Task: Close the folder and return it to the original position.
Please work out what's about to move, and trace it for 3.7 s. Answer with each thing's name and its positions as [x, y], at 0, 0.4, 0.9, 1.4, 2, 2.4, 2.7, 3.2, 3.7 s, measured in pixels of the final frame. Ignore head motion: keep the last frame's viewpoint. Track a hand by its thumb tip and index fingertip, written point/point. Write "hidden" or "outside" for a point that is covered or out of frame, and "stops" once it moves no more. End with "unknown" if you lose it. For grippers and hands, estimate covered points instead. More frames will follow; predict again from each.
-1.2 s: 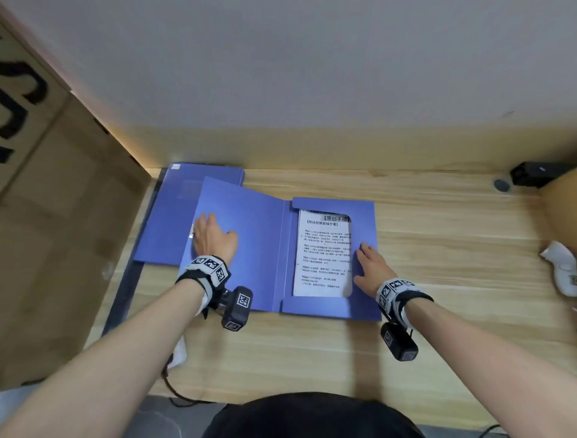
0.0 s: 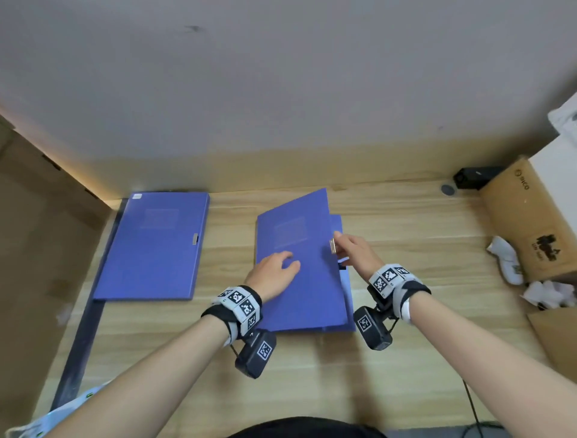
blue file folder: [302, 265] [302, 269] [305, 271] [305, 272] [260, 240] [170, 232] [152, 240] stops
left hand: [299, 262]/[292, 254] [269, 291]/[262, 282] [274, 289]/[262, 281] [275, 290]/[261, 281] [227, 252]/[215, 251] [127, 241]/[125, 241] [111, 243]/[110, 241] [112, 247]/[107, 244] [114, 246]/[102, 243]
right hand: [335, 234]/[331, 250] [339, 263]/[343, 266] [343, 266]/[347, 268] [343, 268]/[348, 268] [304, 235]/[307, 238] [215, 229]/[217, 226] [185, 246]/[193, 237] [179, 253]/[186, 232] [182, 251]/[189, 231]

